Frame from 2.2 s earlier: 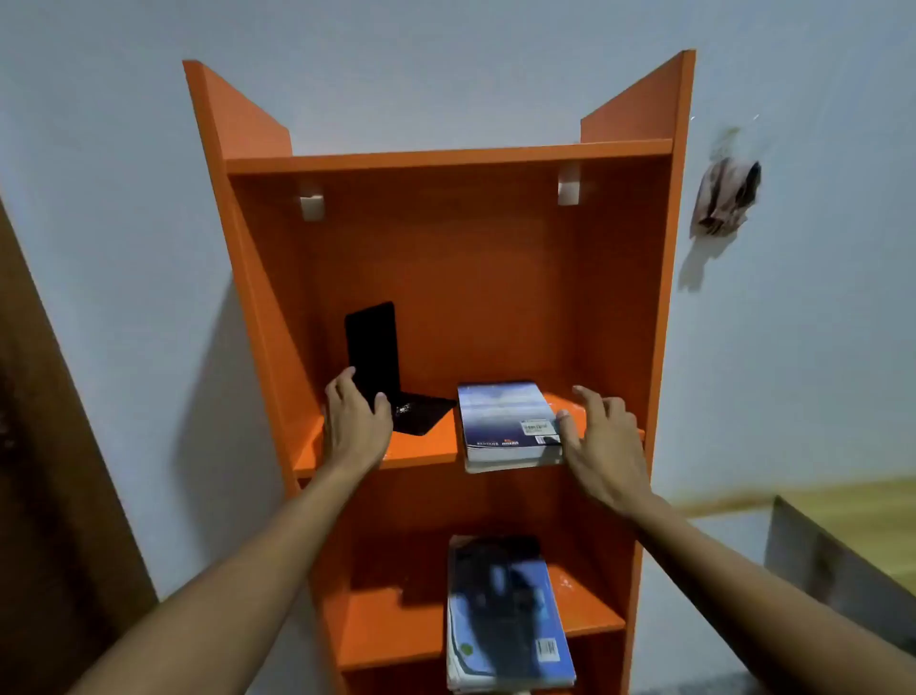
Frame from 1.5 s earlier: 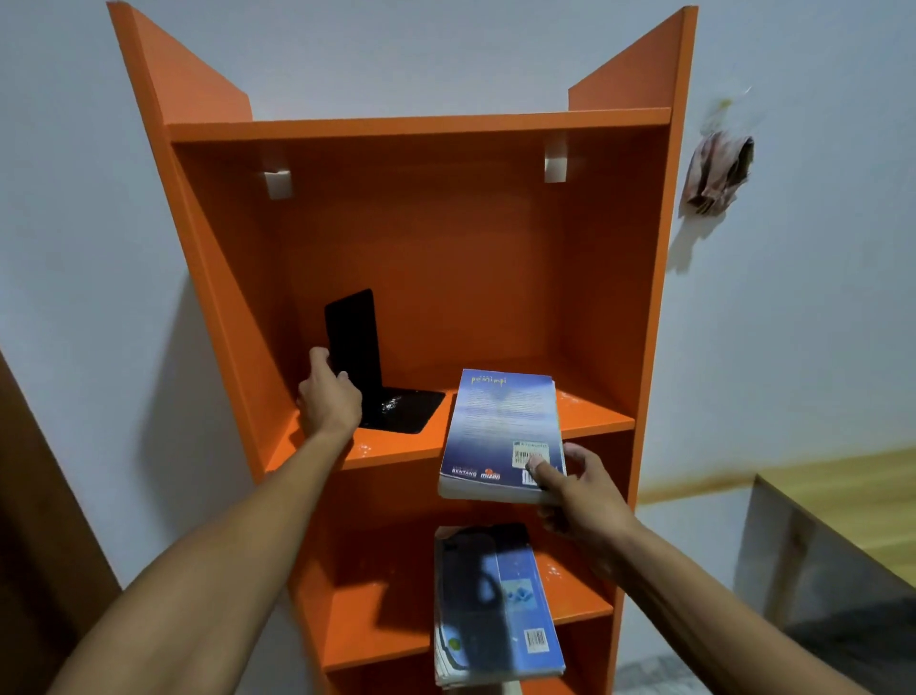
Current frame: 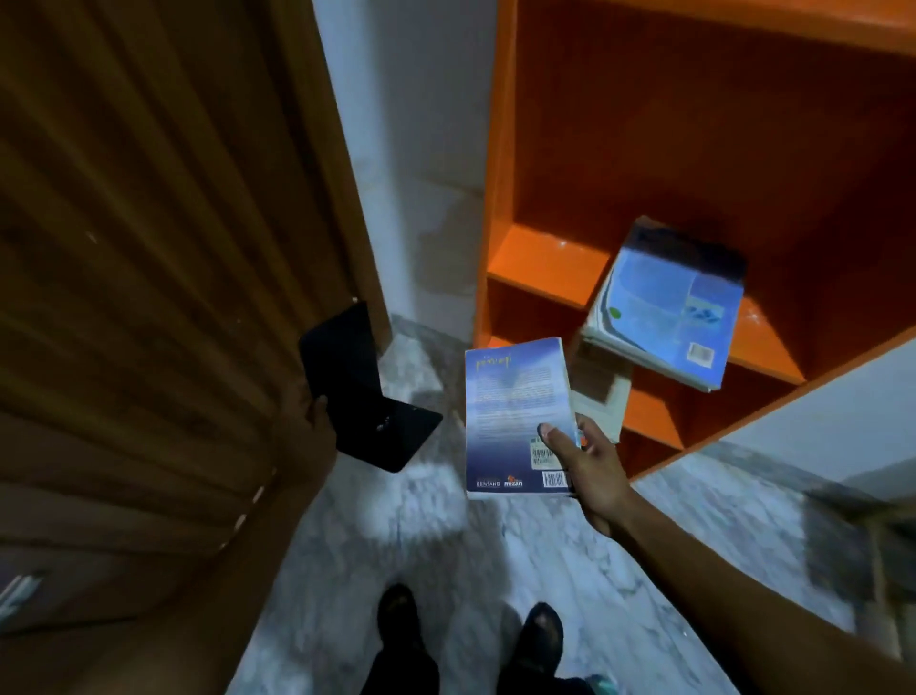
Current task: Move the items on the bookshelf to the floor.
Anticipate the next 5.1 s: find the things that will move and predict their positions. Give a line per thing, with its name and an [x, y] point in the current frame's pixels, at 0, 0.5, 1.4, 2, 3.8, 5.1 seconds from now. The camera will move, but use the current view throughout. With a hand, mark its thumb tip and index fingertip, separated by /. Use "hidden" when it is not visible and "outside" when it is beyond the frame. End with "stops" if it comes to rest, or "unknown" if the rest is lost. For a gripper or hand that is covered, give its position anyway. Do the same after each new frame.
black metal bookend: [364, 401] [409, 470] [449, 507] [452, 517] stops
dark blue and white paperback: [518, 417] [497, 509] [491, 552] [496, 549] [496, 549] hidden
large light blue book: [667, 304] [667, 304] [667, 304] [667, 304] [599, 481] [516, 561]
thick cream book: [601, 390] [601, 390] [601, 390] [601, 390] [565, 388] [474, 577]
left hand: [319, 398]/[312, 401] [386, 465]/[384, 455] [433, 501]/[433, 494] [456, 431]/[455, 413] [544, 437]/[547, 435] [460, 544]/[462, 547]
right hand: [545, 427]/[546, 420] [512, 516]/[519, 517] [495, 577]/[499, 577] [570, 478]/[573, 473] [622, 498]/[630, 489] [539, 556]/[542, 555]

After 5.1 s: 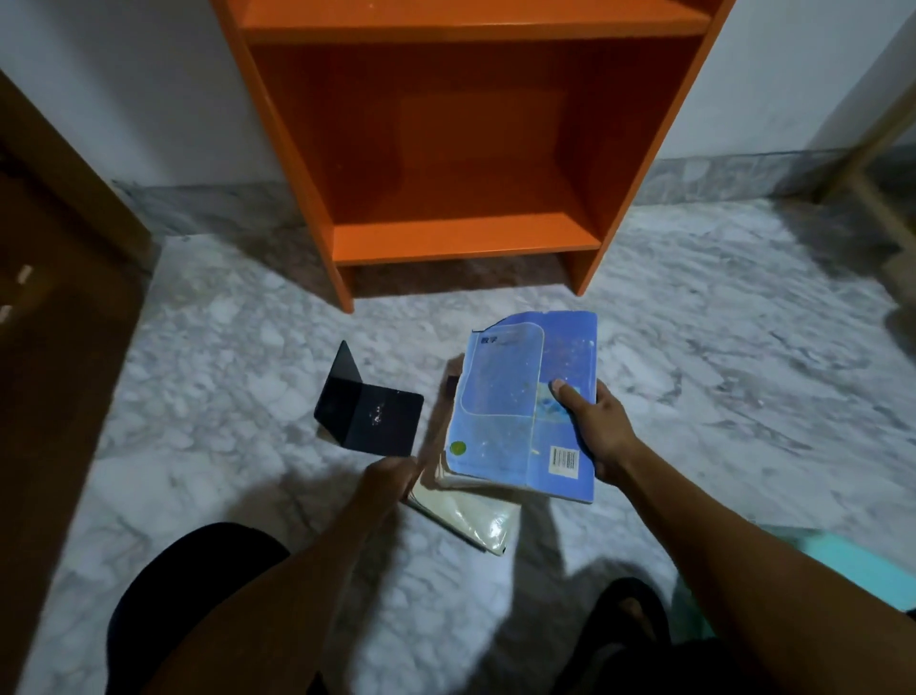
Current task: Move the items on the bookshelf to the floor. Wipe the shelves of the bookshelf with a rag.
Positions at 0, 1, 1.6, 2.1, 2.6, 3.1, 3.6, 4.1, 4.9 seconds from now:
large light blue book: [524, 404] [502, 424] hidden hidden hidden hidden hidden hidden hidden
left hand: [415, 463]/[420, 469] [468, 192]/[477, 197] unknown
right hand: [554, 385]/[556, 385] [596, 262]/[613, 254] unknown

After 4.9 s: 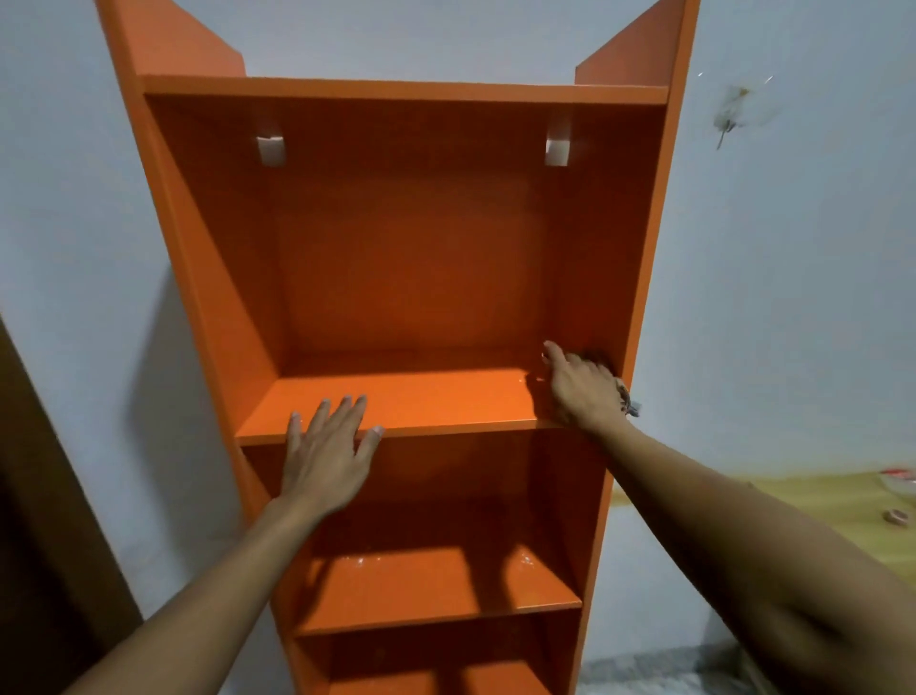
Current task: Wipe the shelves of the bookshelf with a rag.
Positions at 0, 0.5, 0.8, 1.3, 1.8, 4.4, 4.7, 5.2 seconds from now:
pink checkered rag: [608, 388] [532, 407] [427, 400] [552, 330] [484, 374] [305, 368] [265, 420] [392, 452]
left hand: [377, 423]/[361, 392] [379, 431]/[362, 402] [349, 434]/[340, 405] [344, 437]/[339, 408] [346, 437]/[342, 407] [220, 441]/[209, 375] [205, 452]/[213, 376] [239, 474]/[232, 411]
right hand: [551, 371]/[548, 344] [474, 382]/[483, 372] [426, 386]/[425, 379] [531, 324]/[532, 318] [456, 370]/[470, 361] [279, 379]/[288, 375] [262, 443]/[250, 413] [429, 477]/[391, 473]

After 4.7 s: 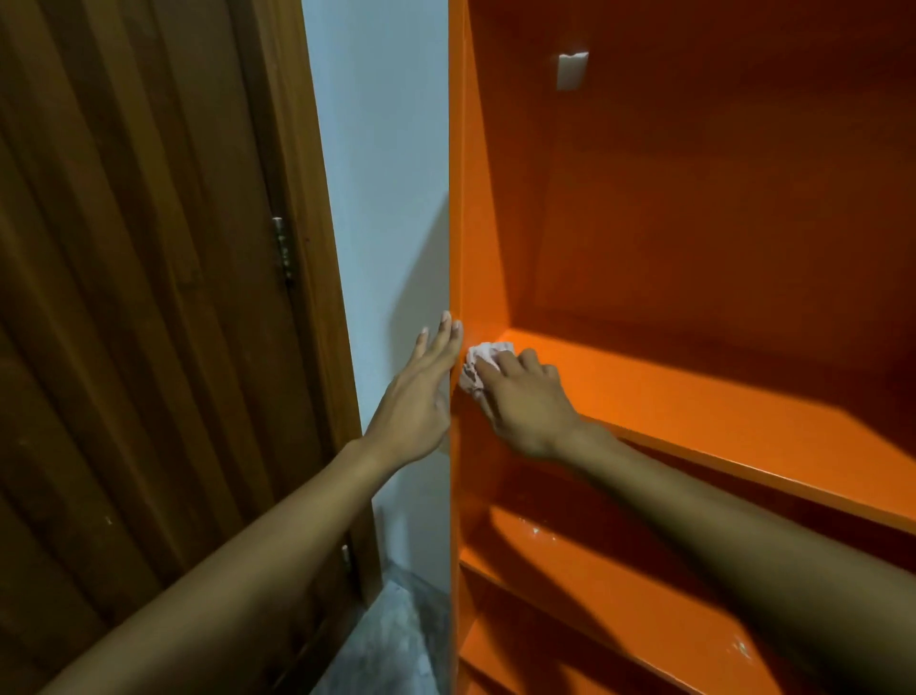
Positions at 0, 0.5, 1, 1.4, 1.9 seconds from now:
pink checkered rag: [490, 368] [610, 452] [888, 565] [761, 632] [663, 636]
left hand: [434, 383]/[456, 314] [456, 414]/[464, 352] [565, 587]/[572, 531] [586, 635]/[568, 595] [565, 615]/[542, 581]
right hand: [481, 391]/[478, 357] [651, 503]/[603, 474] outside/[865, 564] [797, 690]/[770, 622] [645, 664]/[645, 622]

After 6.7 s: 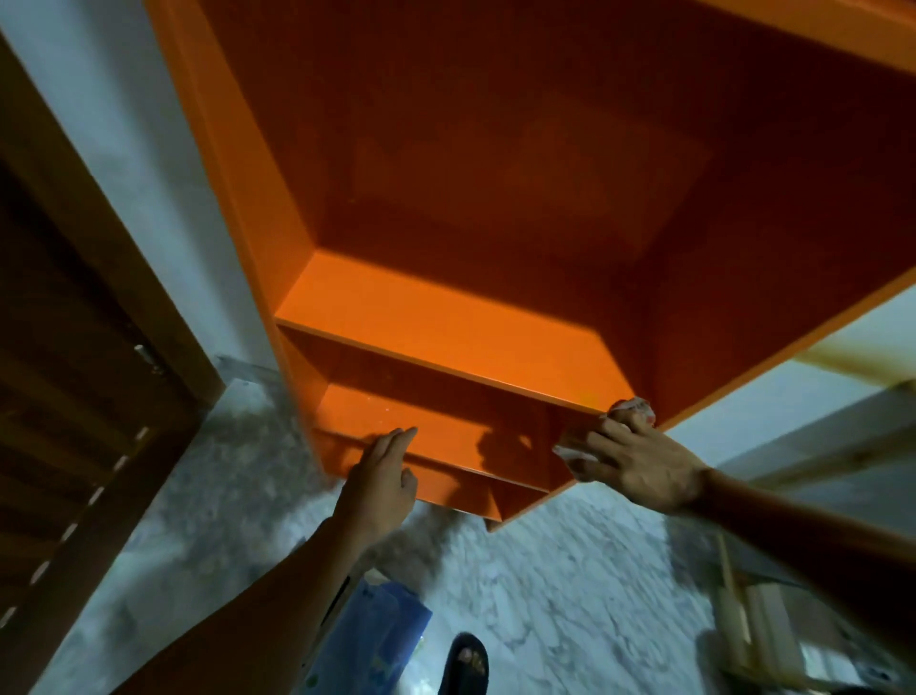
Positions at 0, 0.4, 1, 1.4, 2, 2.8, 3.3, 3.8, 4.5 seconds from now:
pink checkered rag: [607, 433] [532, 437] [509, 427] [443, 465] [504, 461] [513, 432] [442, 466] [491, 378] [373, 507]
left hand: [407, 468]/[410, 425] [429, 463]/[422, 433] [431, 448]/[417, 421] [413, 443]/[398, 412] [422, 457]/[408, 428] [420, 463]/[407, 431] [389, 451]/[374, 423] [388, 444]/[366, 415] [328, 466]/[313, 440]
right hand: [594, 455]/[567, 441] [546, 453]/[530, 425] [494, 426]/[496, 426] [454, 480]/[431, 463] [508, 484]/[501, 449] [488, 426]/[488, 425] [455, 469]/[435, 459] [462, 377]/[466, 358] [402, 505]/[362, 509]

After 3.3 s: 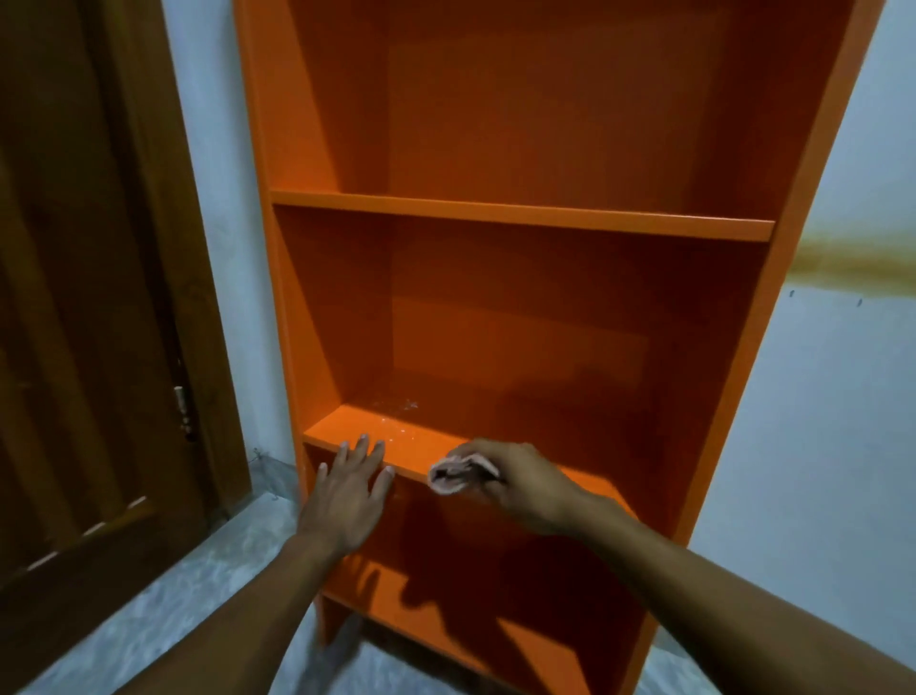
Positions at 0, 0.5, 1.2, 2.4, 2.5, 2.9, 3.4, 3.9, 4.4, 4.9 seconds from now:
pink checkered rag: [461, 473] [548, 420] [342, 525] [352, 469] [374, 415] [406, 372] [349, 413] [337, 436] [457, 481] [624, 571]
left hand: [390, 465]/[379, 435] [390, 457]/[370, 424] [292, 430]/[286, 397] [303, 421]/[287, 366] [299, 420]/[287, 366] [291, 420]/[289, 364] [270, 416]/[286, 361] [278, 412]/[288, 360] [347, 492]/[353, 435] [431, 544]/[430, 473]
right hand: [482, 481]/[450, 458] [508, 412]/[514, 399] [390, 532]/[325, 524] [397, 469]/[341, 464] [410, 426]/[365, 411] [408, 377]/[400, 363] [329, 419]/[330, 396] [327, 495]/[326, 480] [455, 539]/[460, 539] [629, 626]/[613, 616]

